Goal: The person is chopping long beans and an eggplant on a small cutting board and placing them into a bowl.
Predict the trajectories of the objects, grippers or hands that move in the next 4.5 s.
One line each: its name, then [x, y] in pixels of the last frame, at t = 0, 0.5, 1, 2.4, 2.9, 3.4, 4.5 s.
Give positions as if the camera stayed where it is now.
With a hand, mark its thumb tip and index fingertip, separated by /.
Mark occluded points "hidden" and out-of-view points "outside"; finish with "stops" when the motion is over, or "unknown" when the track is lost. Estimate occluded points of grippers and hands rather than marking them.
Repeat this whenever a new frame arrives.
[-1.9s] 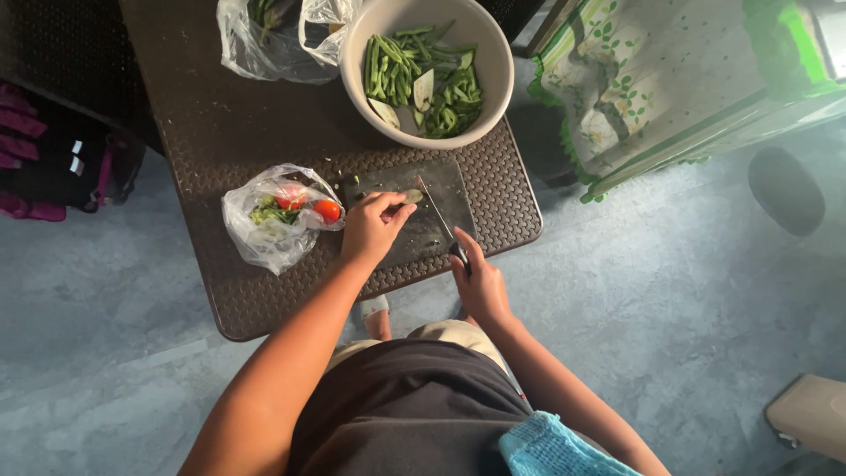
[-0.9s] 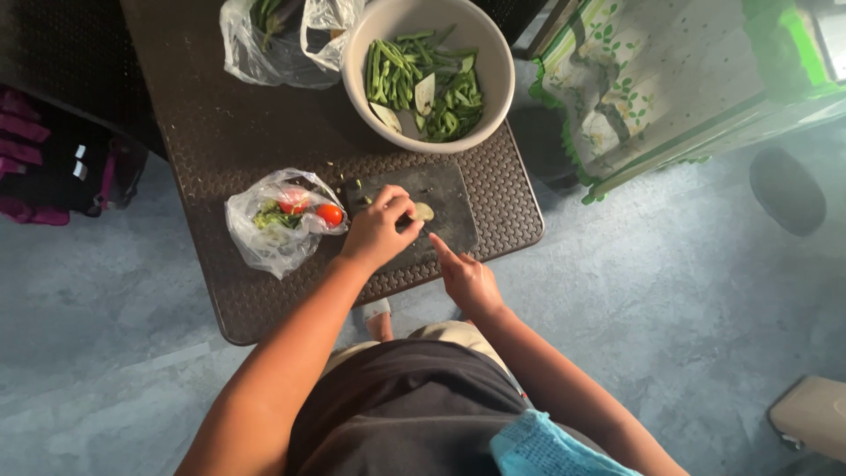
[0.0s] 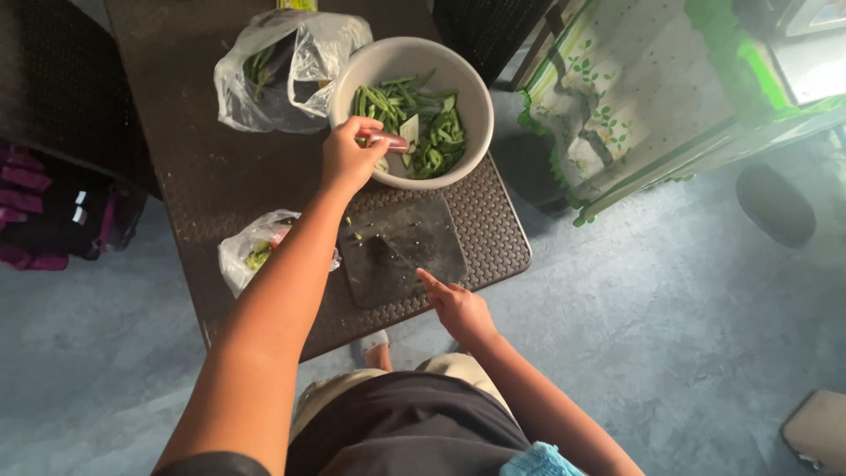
kitchen knife with black handle: [415, 270] [453, 258] [454, 263] [436, 271] [424, 272] [426, 281] [429, 280]
pale eggplant wedge: [410, 131] hidden hidden [400, 252] [400, 252] [388, 251] hidden
left hand: [386, 141]/[379, 126] [402, 121]/[413, 118] [397, 115]/[398, 118] [398, 250]/[389, 244] [397, 255]/[389, 249] [389, 260]/[380, 246] [344, 186]/[336, 173]
right hand: [432, 301]/[421, 271] [460, 293]/[463, 267] [459, 288]/[461, 269] [448, 302]/[443, 273] [436, 299]/[425, 272] [447, 316]/[435, 288] [448, 318]/[435, 288]

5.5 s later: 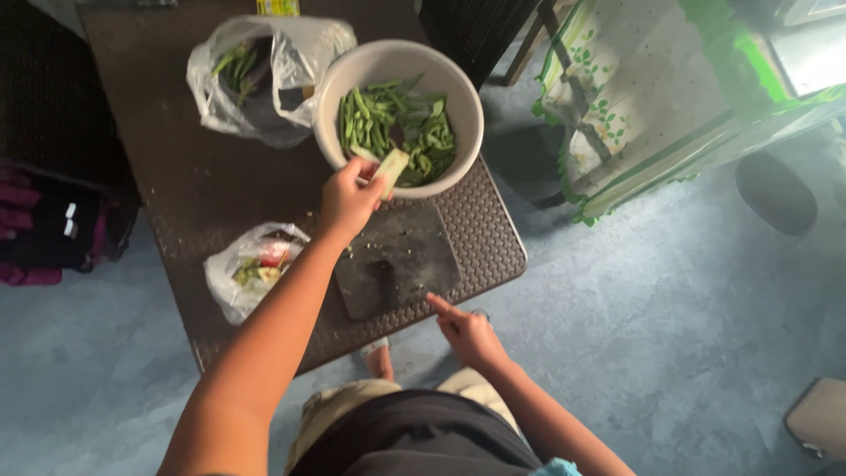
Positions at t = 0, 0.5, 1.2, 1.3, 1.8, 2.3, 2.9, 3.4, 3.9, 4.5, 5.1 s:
kitchen knife with black handle: [423, 291] [426, 288] [415, 283] [422, 289] [426, 301] [426, 298] [425, 296] [422, 291] [423, 295] [419, 290] [405, 282]
pale eggplant strip: [389, 172] [384, 260] [383, 257] [378, 259] [393, 253] [263, 272] [406, 156] stops
thick eggplant wedge: [362, 169] [362, 169] [362, 169] [362, 169] [362, 169] [362, 169] [362, 169] [368, 170] [371, 163] [389, 268] [390, 273]
left hand: [381, 185]/[379, 177] [383, 260]/[376, 252] [381, 262]/[371, 255] [376, 263]/[370, 254] [399, 258]/[394, 247] [268, 263]/[264, 252] [378, 138]/[379, 126] [357, 177]/[354, 160] [367, 173]/[356, 159] [388, 268]/[381, 269] [388, 273]/[382, 273]
right hand: [442, 317]/[435, 289] [441, 318]/[431, 291] [439, 319]/[425, 292] [444, 322]/[431, 295] [448, 331]/[433, 305] [449, 329]/[434, 302] [447, 329]/[431, 298] [446, 323]/[431, 292] [444, 323]/[431, 294] [429, 318]/[422, 286] [416, 312]/[409, 282]

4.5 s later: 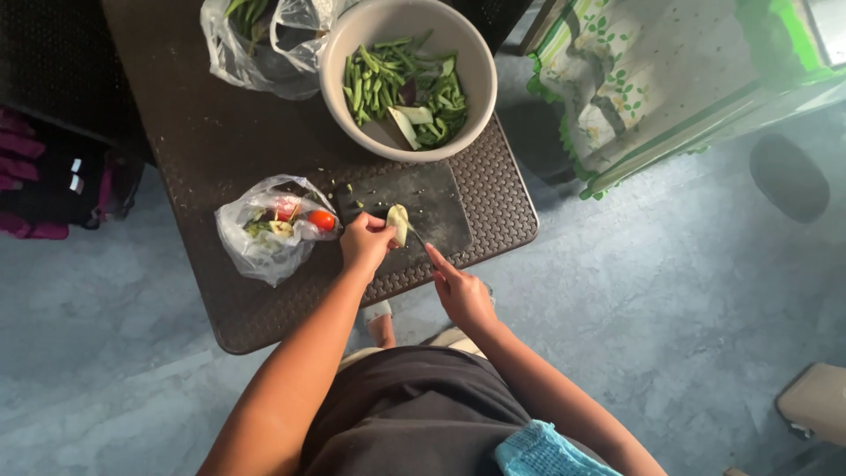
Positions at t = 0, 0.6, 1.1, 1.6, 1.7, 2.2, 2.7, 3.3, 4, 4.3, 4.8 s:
kitchen knife with black handle: [426, 246] [412, 240] [440, 249] [447, 247] [446, 247] [444, 245] [441, 239] [437, 234] [440, 237] [436, 231] [441, 243]
thick eggplant wedge: [397, 223] [397, 230] [359, 224] [378, 214] [380, 206] [388, 166] [395, 130] stops
long purple eggplant: hidden hidden hidden hidden hidden hidden hidden hidden [292, 121] [302, 120] [338, 147]
left hand: [395, 227]/[388, 227] [394, 232]/[389, 231] [357, 224]/[367, 220] [376, 233]/[374, 213] [328, 232]/[327, 211] [356, 157]/[361, 143] [325, 51]/[322, 45] [277, 49]/[272, 43] [299, 128]/[287, 105] [295, 128]/[304, 118] [318, 132]/[321, 125]
right hand: [435, 275]/[429, 242] [421, 270]/[416, 240] [453, 282]/[449, 252] [459, 282]/[455, 254] [458, 281]/[454, 253] [453, 279]/[450, 252] [451, 274]/[448, 246] [448, 267]/[444, 235] [450, 264]/[448, 235] [445, 262]/[443, 233] [450, 273]/[449, 243]

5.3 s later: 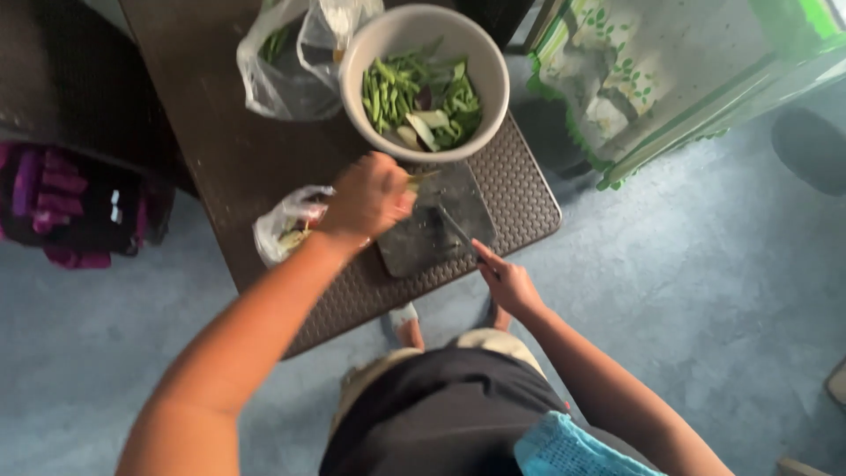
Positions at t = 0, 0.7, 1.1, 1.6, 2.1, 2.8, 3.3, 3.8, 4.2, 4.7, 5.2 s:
kitchen knife with black handle: [469, 241] [455, 253] [432, 236] [452, 234] [442, 241] [426, 237] [443, 247] [431, 249] [421, 246] [439, 260] [434, 250]
long purple eggplant: [400, 188] [408, 235] [410, 239] [409, 237] [408, 231] [407, 235] [398, 236] [400, 238] [402, 240] [398, 239] [400, 230]
left hand: [414, 197]/[405, 185] [418, 241]/[412, 229] [419, 244]/[415, 232] [407, 253]/[408, 223] [400, 246]/[391, 231] [401, 248]/[399, 235] [394, 247]/[388, 230] [400, 247]/[392, 237] [400, 249]/[394, 241] [398, 248]/[399, 231] [400, 226]/[396, 220]
right hand: [479, 261]/[476, 234] [472, 285]/[464, 256] [449, 273]/[440, 245] [468, 268]/[461, 237] [462, 275]/[451, 246] [451, 277]/[439, 247] [462, 275]/[452, 248] [451, 281]/[437, 253] [438, 275]/[424, 247] [461, 289]/[450, 262] [450, 286]/[441, 254]

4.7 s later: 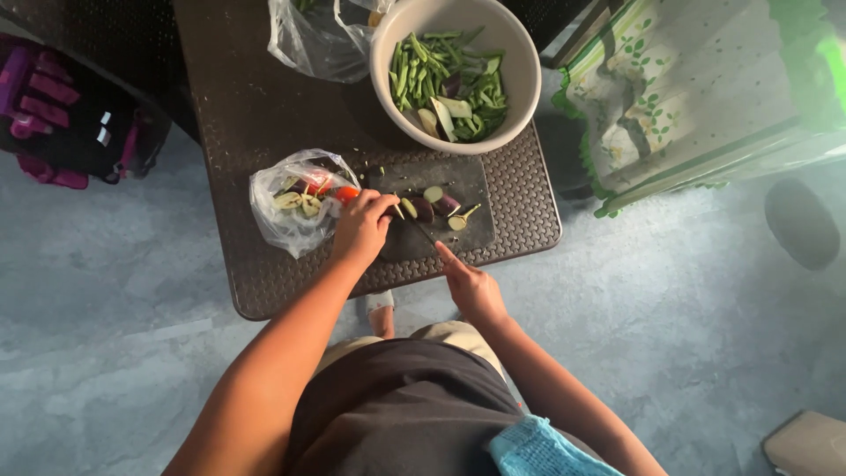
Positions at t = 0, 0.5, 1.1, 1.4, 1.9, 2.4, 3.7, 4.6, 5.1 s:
kitchen knife with black handle: [430, 238] [427, 226] [420, 226] [416, 224] [419, 234] [438, 253] [435, 238] [417, 229] [438, 249]
round eggplant chunk: [416, 208] [416, 208] [416, 208] [416, 208] [416, 208] [416, 208] [402, 223] [410, 216] [403, 205]
left hand: [391, 218]/[395, 200] [397, 197]/[394, 191] [395, 199]/[393, 197] [397, 202]/[392, 200] [397, 213]/[401, 190] [411, 194]/[403, 177] [401, 223]/[397, 206] [405, 219]/[400, 197] [410, 199]/[410, 183]
right hand: [445, 271]/[440, 241] [435, 263]/[433, 230] [431, 263]/[425, 228] [433, 265]/[424, 228] [444, 280]/[432, 242] [456, 295]/[448, 261] [446, 271]/[442, 240] [444, 277]/[427, 241] [455, 288]/[444, 256]

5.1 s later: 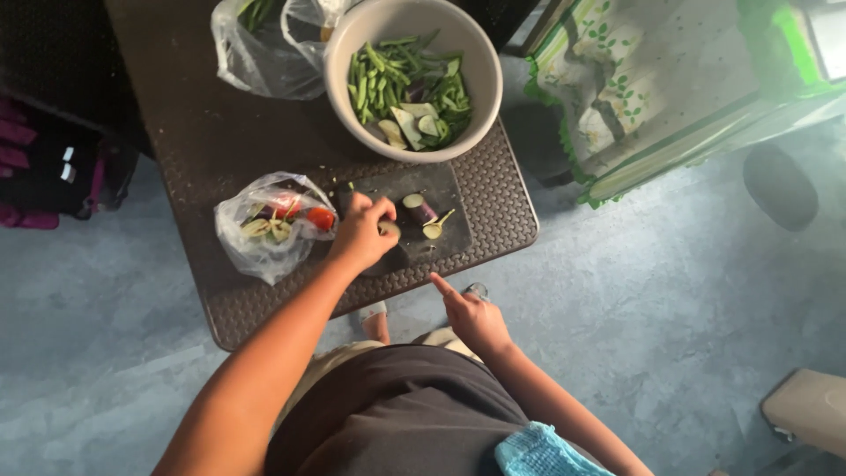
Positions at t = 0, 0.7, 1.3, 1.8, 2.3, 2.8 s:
kitchen knife with black handle: [427, 270] [430, 279] [438, 250] [426, 239] [414, 245] [414, 242]
cylindrical eggplant chunk: [420, 209] [403, 224] [398, 224] [391, 229] [401, 234] [403, 230]
left hand: [393, 223]/[392, 208] [404, 239]/[409, 225] [405, 238]/[389, 212] [407, 235]/[382, 226] [396, 233]/[392, 232] [401, 232]/[392, 233]
right hand: [448, 307]/[433, 276] [457, 311]/[444, 282] [450, 283]/[449, 254] [433, 274]/[432, 242] [431, 278]/[419, 250] [439, 276]/[423, 249]

